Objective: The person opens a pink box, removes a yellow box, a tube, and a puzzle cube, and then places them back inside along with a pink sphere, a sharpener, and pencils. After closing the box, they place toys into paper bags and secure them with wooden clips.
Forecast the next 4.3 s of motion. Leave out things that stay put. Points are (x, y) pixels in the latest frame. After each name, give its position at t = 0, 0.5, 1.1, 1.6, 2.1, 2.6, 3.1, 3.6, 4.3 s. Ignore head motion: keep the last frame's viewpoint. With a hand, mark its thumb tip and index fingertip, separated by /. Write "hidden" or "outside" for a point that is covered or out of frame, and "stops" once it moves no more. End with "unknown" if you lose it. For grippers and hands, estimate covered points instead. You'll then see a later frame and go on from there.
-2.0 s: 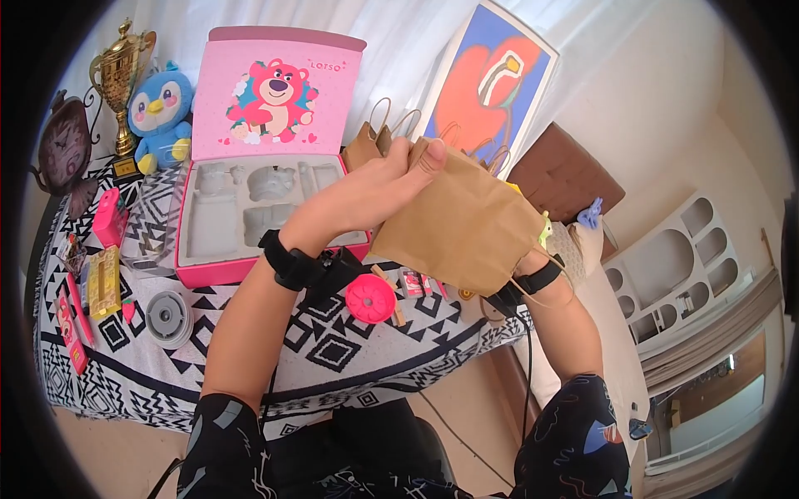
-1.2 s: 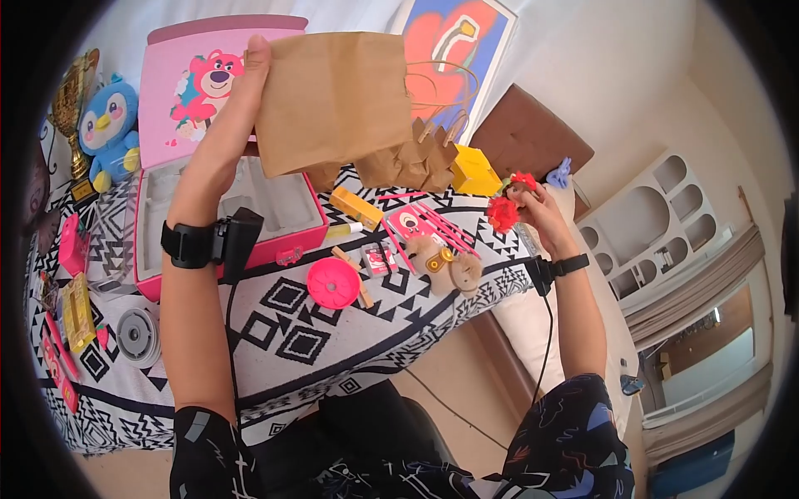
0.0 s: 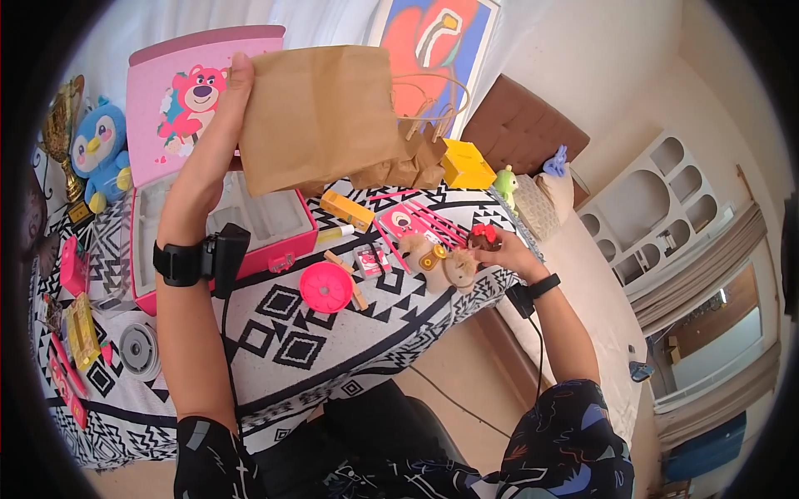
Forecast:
brown paper bag: (318, 117) (358, 120) (350, 99) (320, 136) (317, 151) (326, 170) stops
brown paper bag: (381, 173) (381, 173) (381, 173) (381, 173) (381, 173) (381, 173) (384, 132) (386, 82) (326, 92)
doll in red dress: (479, 242) (443, 238) stops
wooden clip: hidden hidden hidden hidden hidden hidden hidden (472, 47) (449, 80)
left hand: (243, 53)/(265, 85) (269, 58)/(297, 88) (252, 50)/(257, 69) (264, 57)/(268, 70) (272, 63)/(274, 72) (276, 65)/(281, 74) (300, 76)/(285, 80) (369, 136)/(350, 111) (360, 143)/(334, 78)
right hand: (471, 255)/(473, 241) (497, 179)/(479, 165) (425, 109)/(432, 126) (370, 125)/(380, 126) (386, 99)/(391, 123) (349, 126)/(362, 138) (410, 123)/(416, 129) (492, 87)/(482, 95) (481, 90)/(468, 90)

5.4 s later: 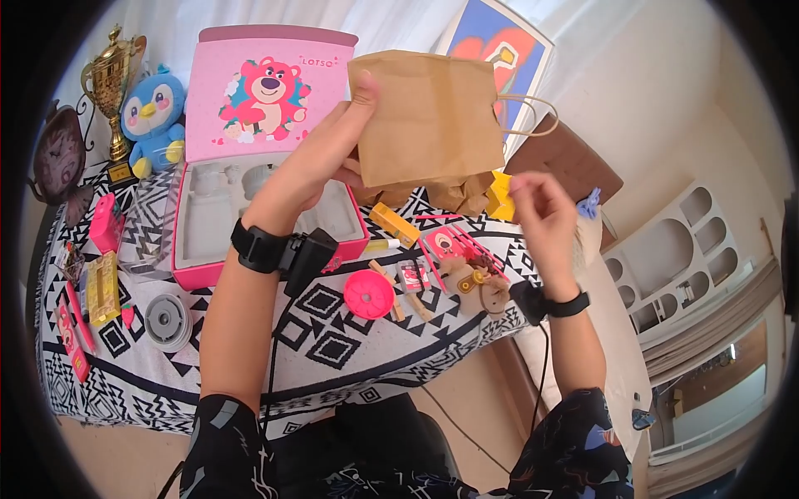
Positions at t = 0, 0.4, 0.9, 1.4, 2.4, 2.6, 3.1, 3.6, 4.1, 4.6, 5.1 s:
brown paper bag: (427, 119) (464, 166) (469, 181) (387, 81) (458, 117) (463, 120) (465, 130) stops
doll in pink dress: hidden hidden hidden (548, 180) (526, 265) (525, 264) (518, 278) (517, 278) (545, 261) (541, 262) (536, 274)
left hand: (373, 74)/(391, 118) (415, 97)/(416, 138) (421, 121)/(403, 140) (322, 47)/(344, 79) (364, 59)/(364, 89) (367, 60)/(368, 91) (373, 70)/(371, 100) (377, 70)/(374, 97) (376, 69)/(374, 96) stops
right hand: (511, 185)/(508, 184) (489, 182)/(490, 163) (484, 202)/(472, 182) (552, 175)/(558, 172) (524, 266)/(528, 255) (526, 271)/(530, 237) (532, 256)/(549, 239) (509, 288)/(519, 263) (539, 274)/(537, 243) (544, 244)/(532, 256) (536, 250)/(530, 271)

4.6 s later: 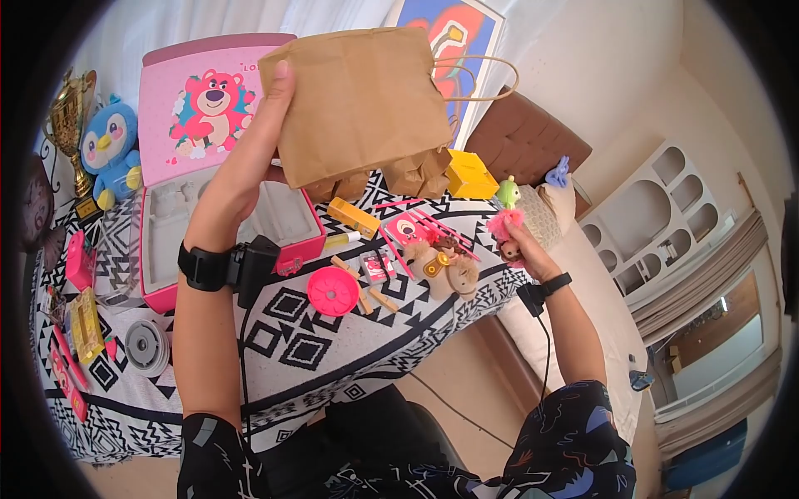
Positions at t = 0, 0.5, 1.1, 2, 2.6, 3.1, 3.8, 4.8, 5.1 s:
brown paper bag: (360, 104) (360, 104) (363, 109) (357, 114) (360, 115) (362, 114) (447, 100) (394, 161) (394, 161)
doll in red dress: (447, 245) (447, 245) (447, 245) (447, 245) (447, 245) (447, 245) (447, 245) (450, 245) (459, 232)
doll in pink dress: (508, 236) (504, 249) (512, 248) (493, 241) stops
left hand: (293, 65)/(303, 89) (291, 65)/(302, 89) (293, 68)/(302, 92) (296, 73)/(302, 93) (297, 75)/(300, 96) (299, 75)/(305, 96) (318, 80)/(305, 101) (340, 99)/(330, 107) (366, 133)/(359, 137)
right hand: (509, 217)/(499, 231) (501, 225)/(498, 246) (506, 260)/(503, 250) (492, 247)/(498, 236) (499, 250)/(496, 222) (497, 145)/(482, 144) (497, 104)/(493, 108) (452, 248)/(433, 224) (459, 239)/(444, 220)

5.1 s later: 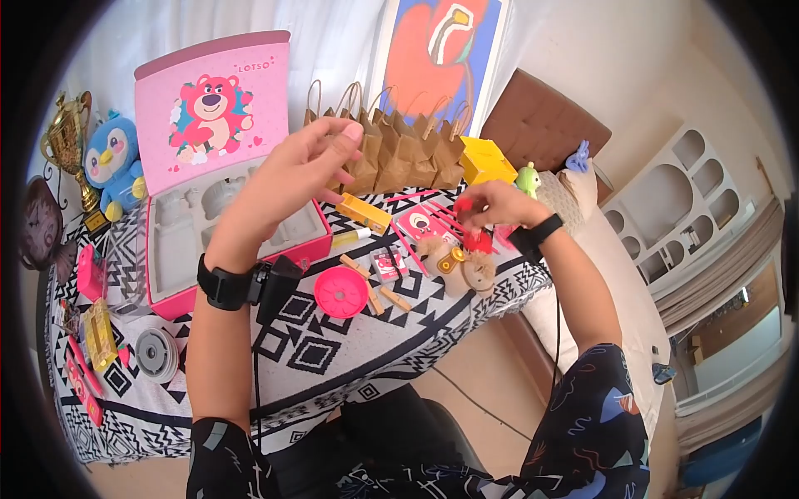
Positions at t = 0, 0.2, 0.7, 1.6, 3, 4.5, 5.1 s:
doll in red dress: (474, 225) (464, 170) (407, 140) (424, 153) (545, 237) stops
left hand: (357, 126)/(355, 131) (380, 162)/(373, 157) (390, 178)/(386, 181) (400, 176)/(394, 175) (371, 139)/(361, 118) (374, 137)/(363, 121) (373, 139)/(365, 123)
right hand: (474, 232)/(459, 212) (471, 162)/(462, 139) (429, 122)/(424, 96) (444, 142)/(443, 100) (541, 232)/(551, 218) (527, 246)/(538, 230) (531, 246)/(544, 230)

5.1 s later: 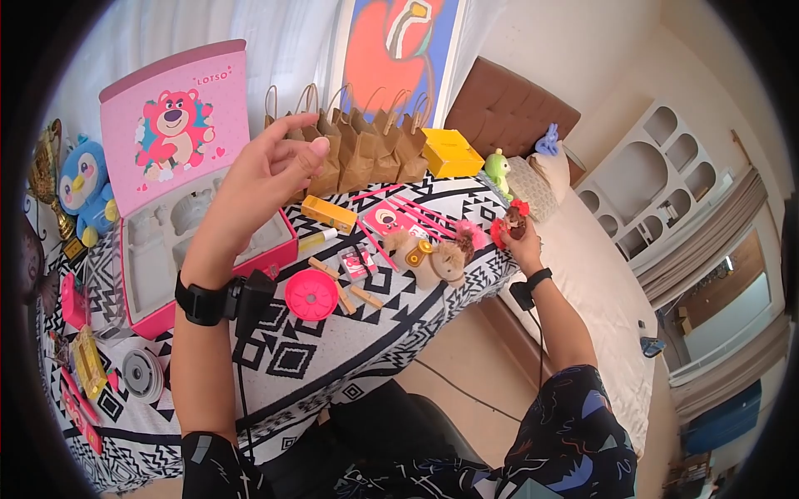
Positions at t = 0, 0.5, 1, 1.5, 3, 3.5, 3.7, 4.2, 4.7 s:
brown paper bag: (403, 151) (403, 151) (390, 144) (405, 97) (262, 96) (243, 97) (278, 101) (304, 129) (300, 114)
doll in red dress: (509, 225) (483, 237) (464, 245) stops
wooden clip: hidden hidden hidden (435, 75) (354, 195) (323, 271) stops
left hand: (322, 140)/(317, 124) (316, 140)/(309, 120) (299, 127)/(294, 105) (297, 129)/(287, 119) (213, 85)/(241, 96) (199, 92)/(244, 89) (218, 84)/(265, 84) (268, 92)/(297, 79) (246, 89)/(281, 97)
right hand: (502, 232)/(515, 215) (497, 231)/(491, 214) (394, 127)/(405, 130) (451, 87)/(452, 92) (354, 198)/(367, 204) (389, 84)/(383, 79) (352, 103)/(343, 83) (370, 81)/(349, 71) (386, 104)/(373, 92)

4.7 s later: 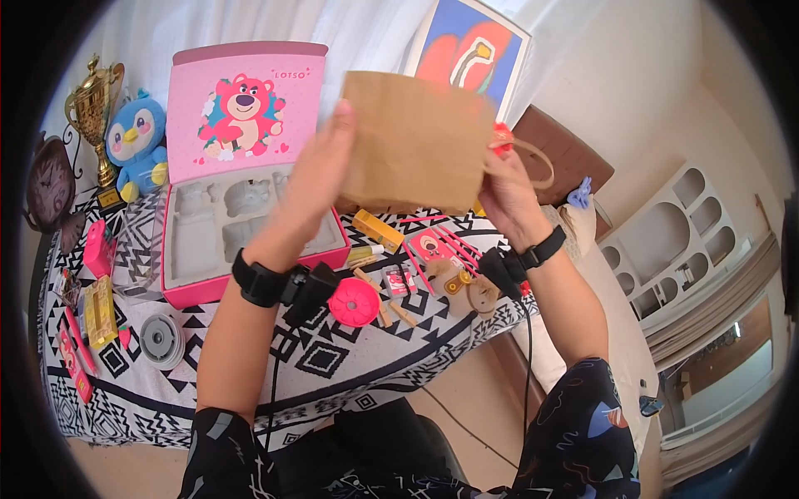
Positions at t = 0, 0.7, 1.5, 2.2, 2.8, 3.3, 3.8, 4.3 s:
brown paper bag: (415, 141) (349, 102) (364, 111) (375, 112) (427, 134) (475, 147) (442, 179) (440, 180)
brown plush toy with red ring: (501, 141) (523, 223) (509, 227) (472, 229) stops
left hand: (357, 101)/(372, 114) (277, 76)/(293, 89) (296, 78)/(311, 92) (301, 77)/(316, 90) (374, 106)/(366, 96) (346, 88)/(328, 86) (347, 94)/(328, 87) (354, 101)/(331, 93)
right hand: (467, 146)/(454, 131) (530, 206)/(526, 206) (513, 201)/(507, 213) (518, 181)/(518, 180) (493, 149)/(482, 148) (503, 149)/(507, 150) (448, 166)/(451, 171) (477, 176)/(482, 177)

